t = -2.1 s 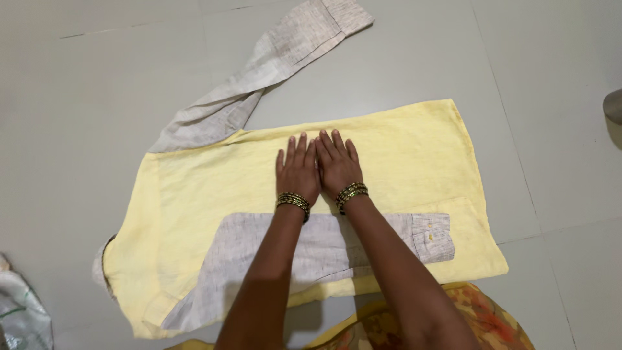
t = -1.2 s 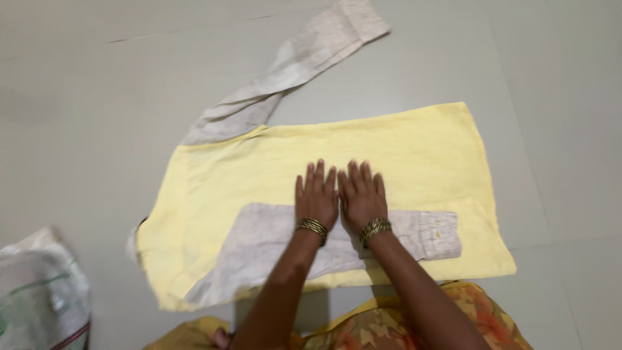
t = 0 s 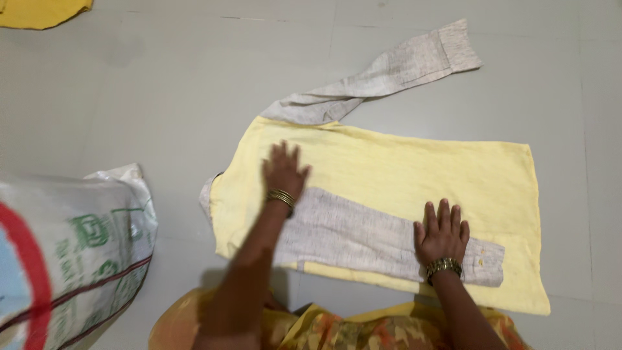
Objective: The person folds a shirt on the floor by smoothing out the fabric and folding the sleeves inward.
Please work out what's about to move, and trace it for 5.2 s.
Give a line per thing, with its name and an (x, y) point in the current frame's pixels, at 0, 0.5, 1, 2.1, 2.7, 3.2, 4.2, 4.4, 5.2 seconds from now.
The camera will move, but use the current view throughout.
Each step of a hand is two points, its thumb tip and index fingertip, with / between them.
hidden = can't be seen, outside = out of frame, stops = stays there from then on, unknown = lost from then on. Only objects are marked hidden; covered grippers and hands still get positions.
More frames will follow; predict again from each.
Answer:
yellow shirt with grey sleeves: (369, 192) (369, 192) (361, 173) (381, 241) (384, 201) (382, 186) (385, 195) (384, 194) (382, 184)
left hand: (310, 169)/(296, 147) (251, 213)/(243, 201) (250, 239)/(249, 230) (320, 279)/(325, 273) (297, 201)/(279, 182) (264, 183)/(271, 194) (245, 222)/(240, 217) (259, 220)/(248, 216) (362, 218)/(360, 197)
right hand: (418, 223)/(431, 203) (415, 244)/(429, 223) (475, 233)/(492, 237) (478, 129)/(419, 105) (495, 208)/(479, 193) (470, 245)/(469, 242) (468, 244)/(473, 241) (465, 242)/(469, 239) (398, 227)/(410, 208)

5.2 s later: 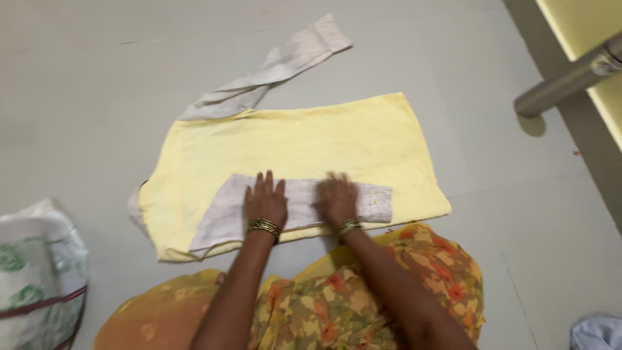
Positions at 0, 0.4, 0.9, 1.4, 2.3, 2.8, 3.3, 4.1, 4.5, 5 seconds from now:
left hand: (282, 198)/(277, 181) (266, 202)/(246, 183) (254, 208)/(234, 191) (269, 189)/(250, 172) (268, 154)/(250, 139) (289, 136)/(278, 119) (248, 144)/(231, 127) (248, 196)/(230, 171) (255, 225)/(243, 202) (251, 246)/(237, 227)
right hand: (318, 200)/(323, 182) (303, 208)/(311, 184) (318, 201)/(334, 190) (315, 183)/(324, 164) (323, 152)/(336, 136) (306, 134)/(310, 117) (380, 132)/(399, 121) (396, 187)/(406, 166) (423, 194)/(429, 188) (447, 205)/(453, 211)

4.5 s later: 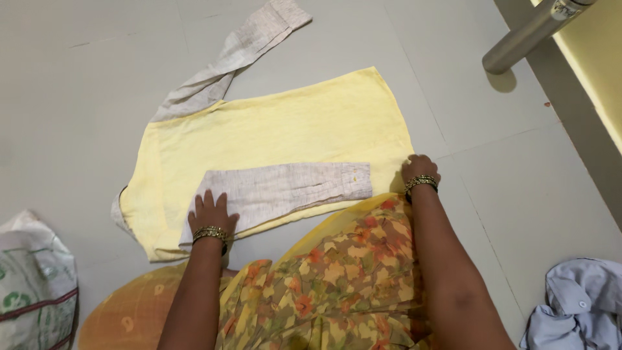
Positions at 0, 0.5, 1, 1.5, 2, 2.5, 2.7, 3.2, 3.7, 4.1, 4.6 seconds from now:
yellow shirt with grey sleeves: (270, 157) (272, 160) (265, 159) (269, 158) (267, 162) (272, 168) (269, 169) (265, 171) (254, 162) (254, 162) (253, 154)
left hand: (238, 213)/(223, 193) (236, 234)/(221, 218) (238, 235)/(220, 218) (237, 233)/(218, 216) (229, 225)/(217, 223) (193, 200)/(188, 196) (181, 201)/(172, 198) (156, 239)/(143, 234) (261, 174)/(257, 159) (181, 153)/(150, 149) (168, 121)/(160, 121)
right hand: (401, 166)/(407, 160) (427, 175)/(433, 180) (407, 169)/(410, 173) (415, 165)/(425, 161) (362, 181)/(374, 168) (356, 174)/(369, 162) (350, 175)/(358, 152) (313, 208)/(316, 176) (272, 181)/(271, 162) (322, 126)/(334, 107) (357, 100)/(351, 90)

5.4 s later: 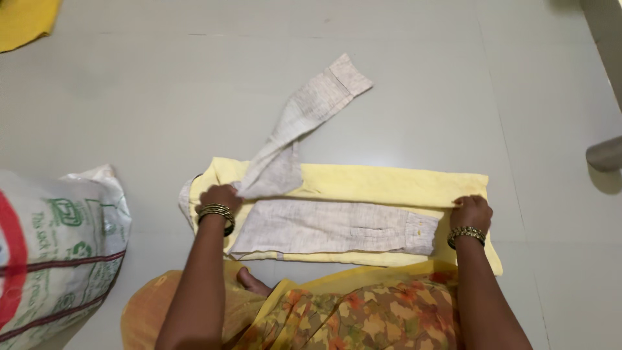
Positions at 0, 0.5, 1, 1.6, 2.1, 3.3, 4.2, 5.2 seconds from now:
yellow shirt with grey sleeves: (345, 212) (343, 209) (340, 210) (358, 226) (351, 223) (338, 206) stops
left hand: (245, 200)/(233, 193) (293, 167)/(280, 147) (292, 140)/(293, 130) (205, 222)/(211, 215) (236, 173)/(219, 171) (345, 196)/(345, 179) (340, 187)/(329, 169) (368, 185)/(366, 164)
right hand: (459, 210)/(456, 206) (403, 217)/(408, 194) (399, 212)/(407, 205) (409, 219)/(414, 213) (407, 219)/(413, 212) (347, 195)/(349, 176) (382, 193)/(391, 175) (414, 184)/(432, 170)

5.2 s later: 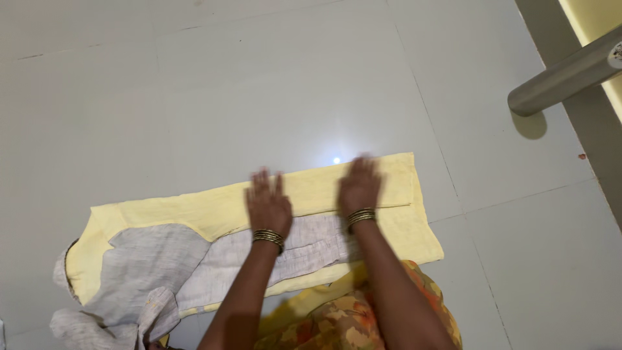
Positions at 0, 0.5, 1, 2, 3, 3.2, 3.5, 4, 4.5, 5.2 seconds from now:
yellow shirt with grey sleeves: (253, 233) (253, 233) (253, 233) (253, 233) (253, 233) (253, 233) (253, 233) (253, 233) (265, 221) (259, 217)
left hand: (288, 195)/(279, 170) (258, 208)/(240, 187) (258, 222)/(250, 199) (177, 218)/(143, 206) (240, 201)/(232, 177) (245, 200)/(231, 177) (233, 201)/(211, 180) (276, 236)/(263, 208) (285, 271)/(271, 235) (264, 261)/(258, 237)
right hand: (339, 178)/(356, 157) (352, 186)/(372, 167) (266, 217)/(265, 196) (377, 185)/(400, 170) (254, 207)/(257, 183) (263, 200)/(266, 177) (342, 173)/(353, 151) (386, 194)/(399, 174) (359, 207)/(378, 197) (333, 225)/(332, 215)

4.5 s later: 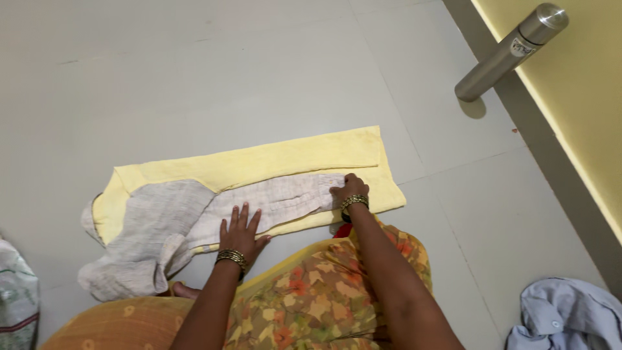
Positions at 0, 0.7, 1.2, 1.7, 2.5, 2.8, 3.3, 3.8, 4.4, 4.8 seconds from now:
yellow shirt with grey sleeves: (253, 192) (248, 193) (262, 196) (260, 195) (237, 200) (226, 197) (226, 196) (215, 195) (223, 195) (223, 192)
left hand: (270, 236)/(258, 209) (252, 229)/(247, 211) (249, 227)/(240, 207) (168, 263)/(157, 246) (250, 243)/(251, 235) (229, 239)/(219, 205) (215, 227)/(205, 217) (197, 241)/(192, 229) (191, 225)/(185, 213) (224, 226)/(218, 207)
right hand: (332, 190)/(347, 182) (309, 201)/(309, 194) (274, 218)/(268, 203) (283, 216)/(279, 198) (275, 244)/(268, 234) (278, 217)/(274, 197) (289, 206)/(292, 203) (233, 263)/(248, 210) (274, 217)/(268, 211) (260, 219)/(258, 226)

